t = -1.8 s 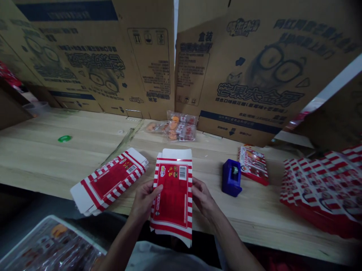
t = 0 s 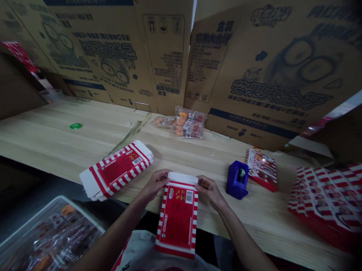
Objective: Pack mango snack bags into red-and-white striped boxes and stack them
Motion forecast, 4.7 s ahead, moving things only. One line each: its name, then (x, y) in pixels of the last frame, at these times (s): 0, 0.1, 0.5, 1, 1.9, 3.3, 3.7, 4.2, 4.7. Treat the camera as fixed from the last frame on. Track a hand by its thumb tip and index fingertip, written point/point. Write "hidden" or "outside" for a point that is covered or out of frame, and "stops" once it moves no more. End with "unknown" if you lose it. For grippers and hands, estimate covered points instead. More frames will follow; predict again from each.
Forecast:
red-and-white striped box: (178, 215) (177, 216) (176, 225) (179, 223) (179, 226) (177, 211) (159, 208) (155, 217) (154, 220)
left hand: (173, 179)/(173, 176) (172, 179)/(173, 180) (172, 186)/(169, 190) (173, 176)/(164, 186) (172, 186)/(170, 192) (172, 179)/(171, 175) (175, 172)/(174, 173) (180, 183)/(178, 183) (178, 185)/(176, 186)
right hand: (195, 185)/(194, 182) (194, 186)/(196, 186) (193, 190)/(192, 193) (186, 183)/(192, 190) (192, 188)/(196, 193) unknown

